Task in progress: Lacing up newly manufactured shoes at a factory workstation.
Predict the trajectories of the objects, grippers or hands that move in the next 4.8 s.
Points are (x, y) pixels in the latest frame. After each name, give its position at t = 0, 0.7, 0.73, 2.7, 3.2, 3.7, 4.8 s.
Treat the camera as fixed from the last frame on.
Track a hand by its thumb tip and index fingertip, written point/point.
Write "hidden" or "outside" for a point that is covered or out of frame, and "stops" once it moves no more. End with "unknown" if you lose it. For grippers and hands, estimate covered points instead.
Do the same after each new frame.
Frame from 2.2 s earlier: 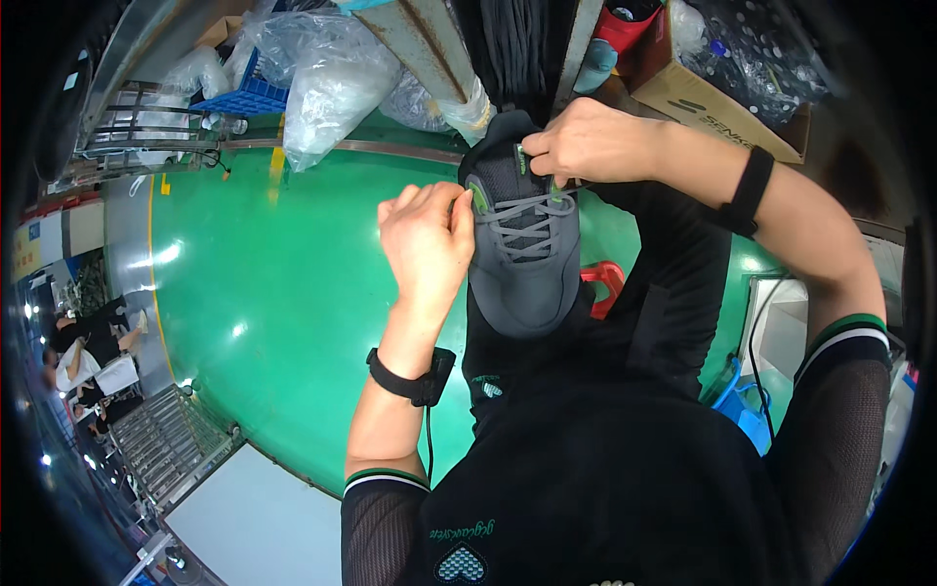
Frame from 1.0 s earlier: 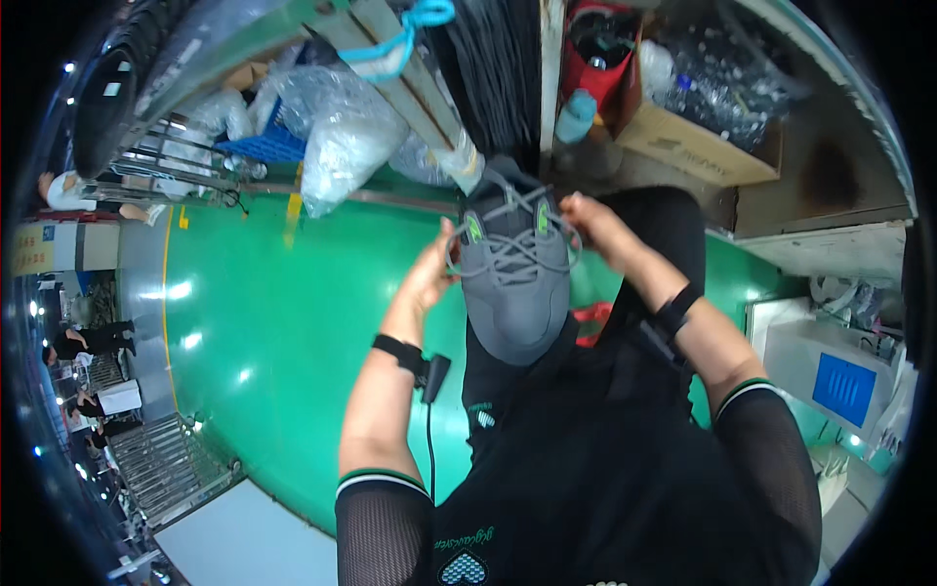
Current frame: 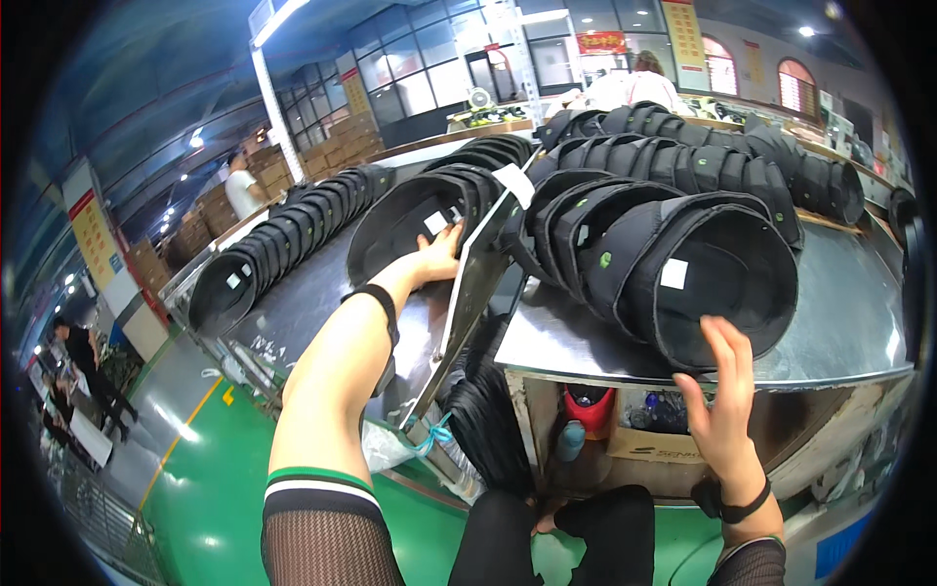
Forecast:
grey shoe upper with green accents: (410, 234) (337, 295) stops
grey shoe upper with green accents: (720, 286) (535, 535) (522, 533) (489, 549) stops
left hand: (476, 268)/(463, 219) (498, 578)/(470, 481) (493, 560)/(459, 481) unknown
right hand: (686, 374)/(703, 329) (637, 459)/(607, 449) (613, 461)/(588, 449) unknown

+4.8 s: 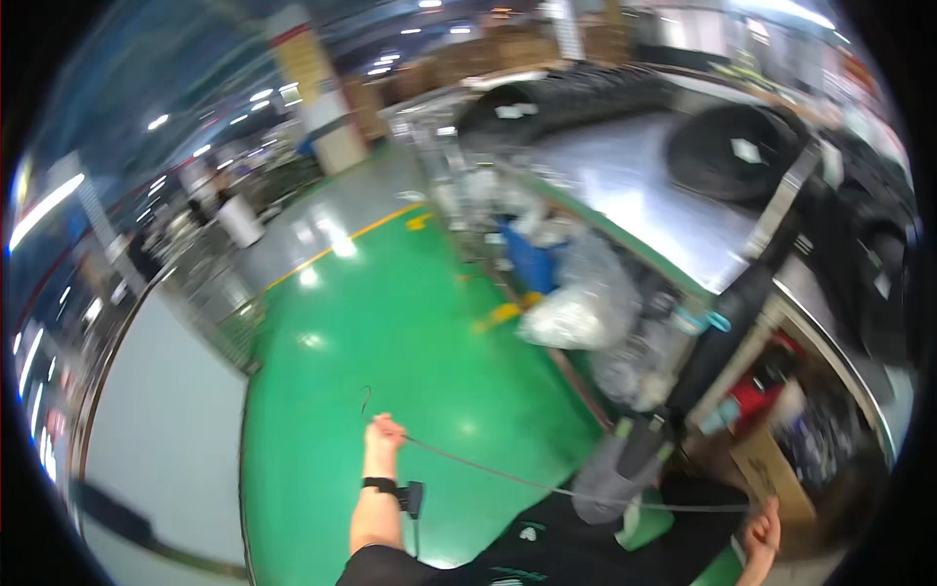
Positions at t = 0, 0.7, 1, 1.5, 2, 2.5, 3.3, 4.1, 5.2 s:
grey shoelace: (564, 492) (557, 537) (577, 534) stops
left hand: (375, 412)/(382, 413) (456, 421)/(454, 427) (613, 461)/(610, 461) (613, 479)/(613, 473) (593, 469)/(608, 454) (595, 462)/(607, 449) (593, 469)/(608, 462) (621, 462)/(618, 460) (627, 450)/(622, 449)
right hand: (772, 502)/(775, 500) (752, 477)/(747, 473) (643, 487)/(643, 489) (636, 494)/(638, 496) (632, 490)/(638, 490) (631, 489)/(636, 490) (632, 491)/(635, 478) (641, 478)/(644, 479) (644, 460)/(633, 465)

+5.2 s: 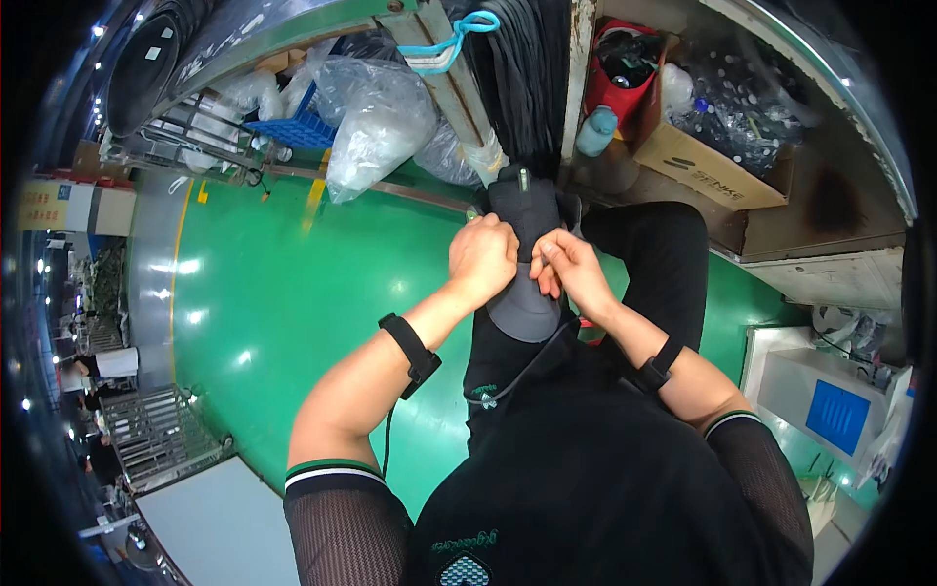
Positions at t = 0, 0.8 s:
grey shoelace: (533, 362) (499, 273)
left hand: (512, 244)/(506, 247) (470, 253)/(468, 241)
right hand: (539, 245)/(532, 258) (503, 271)/(501, 270)

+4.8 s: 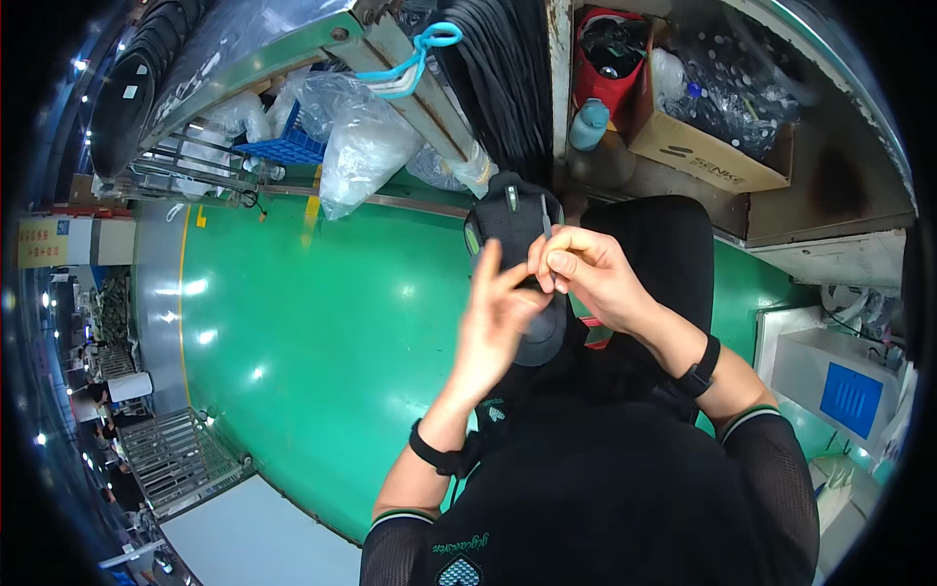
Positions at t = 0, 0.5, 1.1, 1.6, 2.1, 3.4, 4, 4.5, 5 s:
grey shoe upper with green accents: (518, 264) (518, 264) (518, 264) (516, 277) (519, 267) (545, 263) (531, 272) (518, 269) (519, 263)
grey shoelace: (540, 261) (511, 286) (524, 280) (519, 282) (519, 280) (540, 274) (517, 277) (517, 274) (522, 259)
left hand: (521, 286)/(509, 245) (263, 368)/(261, 351) (477, 282)/(473, 285) (491, 269)/(485, 275) (469, 282)/(473, 261) (515, 249)/(517, 242) (509, 222)/(505, 220) (501, 269)/(496, 257) (429, 236)/(432, 235)
right hand: (547, 254)/(538, 269) (749, 200)/(741, 193) (570, 246)/(574, 246) (563, 255)/(563, 251) (555, 258)/(557, 250) (555, 275)/(555, 278) (534, 250)/(535, 249) (522, 237)/(525, 222) (648, 173)/(642, 159)

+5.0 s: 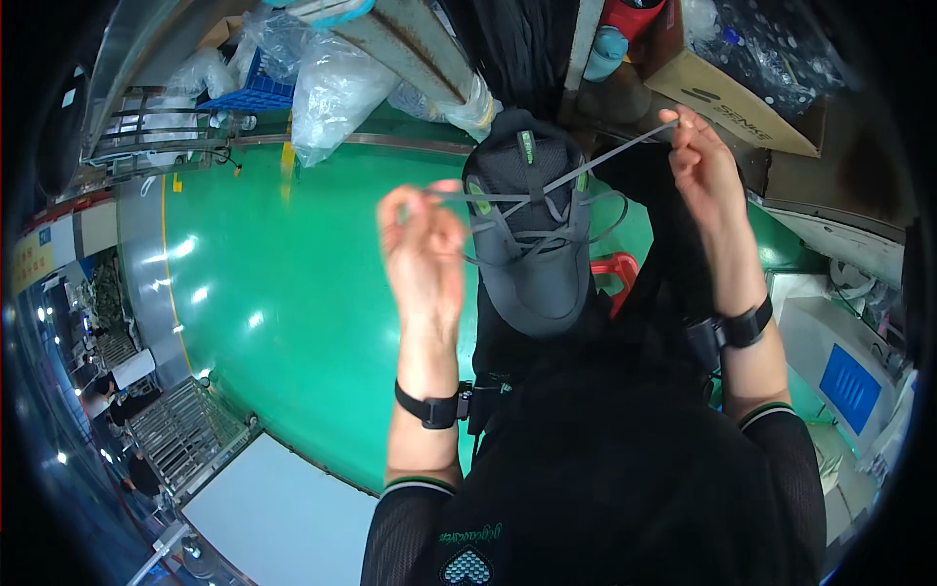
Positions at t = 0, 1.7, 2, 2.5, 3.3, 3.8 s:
left hand: (420, 197)/(424, 195) (326, 266)/(339, 255) (329, 256)/(316, 238) (505, 254)/(496, 246) (474, 214)/(474, 211) (491, 210)/(487, 206)
right hand: (683, 125)/(676, 108) (575, 205)/(580, 201) (579, 217)/(580, 202) (764, 202)/(759, 199) (577, 193)/(584, 191) (581, 189)/(560, 172)

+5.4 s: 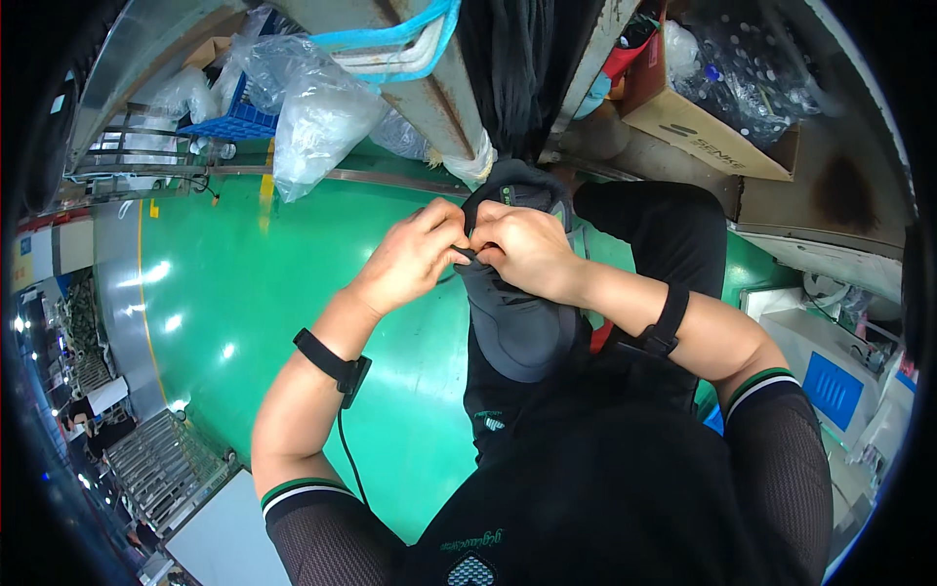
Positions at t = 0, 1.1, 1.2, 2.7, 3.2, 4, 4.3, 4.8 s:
grey shoelace: (512, 290) (505, 285) (505, 284) (533, 264) (524, 268) (528, 268) (529, 268) (528, 284)
left hand: (461, 262)/(460, 243) (452, 261)/(452, 268) (454, 263)/(452, 269) (376, 260)/(396, 257) (466, 237)/(465, 235) (463, 256)/(461, 257) (476, 247)/(471, 246) (489, 238)/(476, 213)
right hand: (483, 255)/(480, 251) (486, 247)/(483, 248) (486, 245)/(483, 247) (743, 192)/(728, 193) (577, 226)/(582, 231) (576, 214)/(575, 194) (557, 222)/(563, 215) (489, 231)/(472, 225)

